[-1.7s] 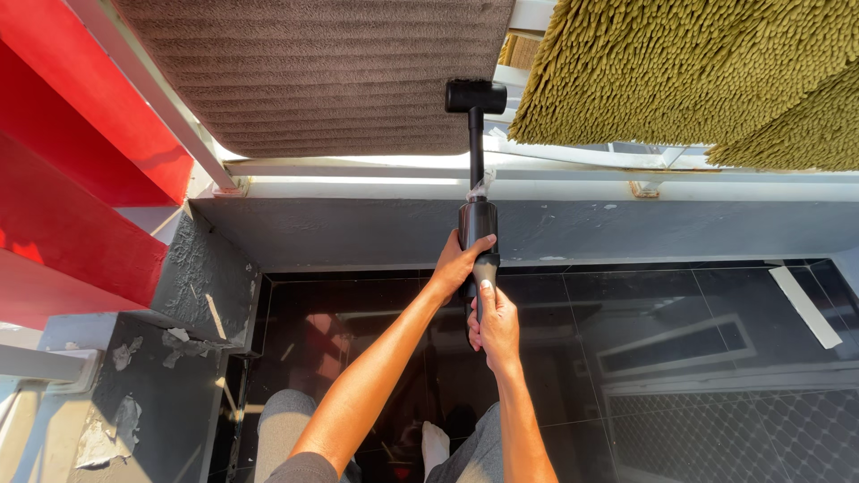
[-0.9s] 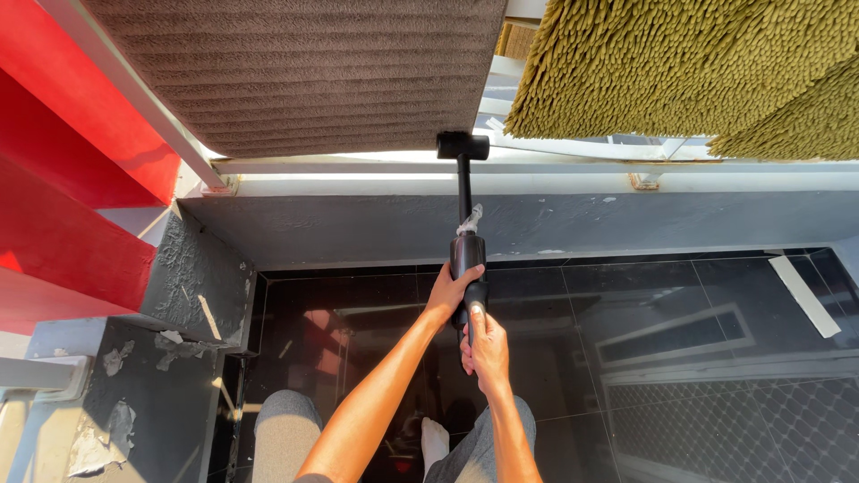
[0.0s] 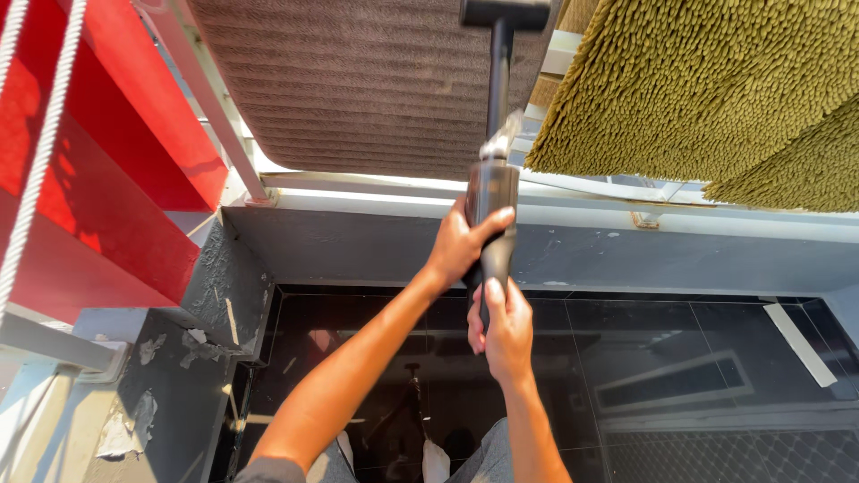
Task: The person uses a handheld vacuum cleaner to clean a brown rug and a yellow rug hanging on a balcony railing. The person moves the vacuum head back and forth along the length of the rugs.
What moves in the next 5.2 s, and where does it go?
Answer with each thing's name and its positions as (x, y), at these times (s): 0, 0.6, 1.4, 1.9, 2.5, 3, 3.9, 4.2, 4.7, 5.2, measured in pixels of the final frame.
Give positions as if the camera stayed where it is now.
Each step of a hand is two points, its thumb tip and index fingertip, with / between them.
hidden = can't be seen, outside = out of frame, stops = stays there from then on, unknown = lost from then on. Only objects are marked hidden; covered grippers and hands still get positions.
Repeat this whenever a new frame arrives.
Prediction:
black handheld vacuum cleaner: (493, 188) (485, 160) (469, 213) (464, 240) (461, 265) (457, 281) (455, 216) (453, 125) (445, 149) (438, 185)
left hand: (507, 215)/(493, 205) (497, 181)/(483, 179) (481, 232)/(468, 228) (474, 255)/(463, 253) (472, 281)/(461, 281) (467, 296)/(457, 294) (466, 237)/(456, 223) (467, 150)/(455, 143) (457, 172)/(449, 165) (449, 207)/(440, 201)
right hand: (493, 281)/(479, 298) (483, 243)/(469, 265) (470, 282)/(459, 303) (465, 301)/(454, 321) (463, 322)/(454, 340) (460, 336)/(452, 355) (457, 307)/(442, 315) (457, 229)/(442, 240) (448, 242)/(434, 255) (441, 268)/(429, 281)

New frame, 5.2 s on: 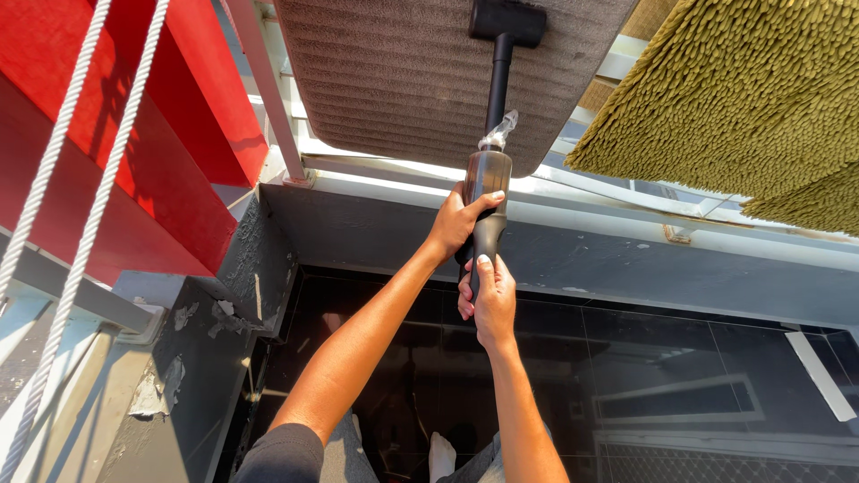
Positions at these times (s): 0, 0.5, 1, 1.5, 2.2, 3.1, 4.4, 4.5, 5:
black handheld vacuum cleaner: (489, 173) (476, 205) (466, 234) (462, 253) (456, 285) (481, 111) (432, 214) (431, 220) (427, 248)
left hand: (498, 196)/(485, 189) (486, 225)/(475, 220) (475, 251)/(465, 249) (471, 268)/(461, 266) (464, 301)/(456, 301) (494, 136)/(483, 127) (441, 232)/(433, 230) (441, 238)/(433, 235) (437, 264)/(428, 263)
right hand: (484, 256)/(469, 268) (474, 278)/(460, 291) (465, 298)/(453, 312) (461, 314)/(450, 327) (458, 346)/(448, 360) (474, 215)/(460, 230) (431, 283)/(420, 299) (430, 287)/(419, 303) (426, 309)/(415, 323)

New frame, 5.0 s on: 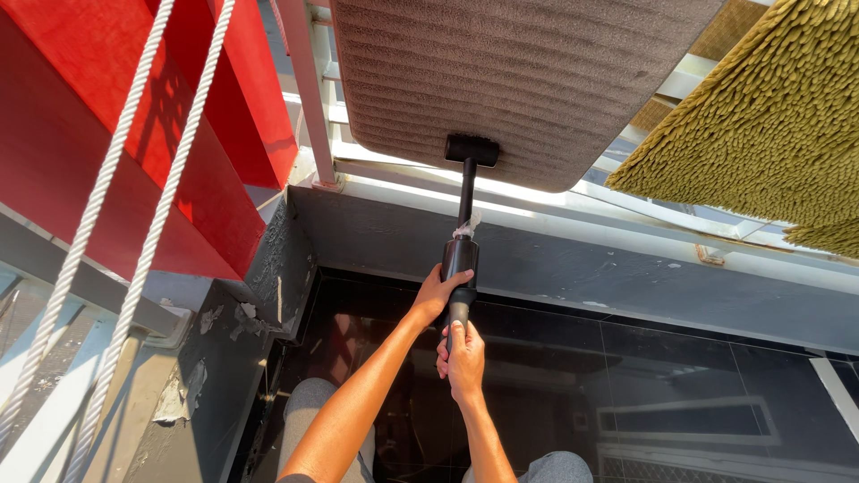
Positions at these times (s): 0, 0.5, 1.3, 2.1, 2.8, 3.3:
black handheld vacuum cleaner: (460, 256) (454, 277) (474, 161) (465, 157) (450, 210) (445, 238)
left hand: (470, 274)/(458, 271) (463, 293)/(452, 290) (484, 189)/(472, 177) (475, 181)/(465, 173) (459, 230)/(450, 223) (455, 257)/(446, 253)
right hand: (458, 320)/(445, 334) (452, 337)/(441, 353) (464, 260)/(448, 273) (457, 248)/(443, 262) (446, 285)/(433, 299) (441, 305)/(429, 320)

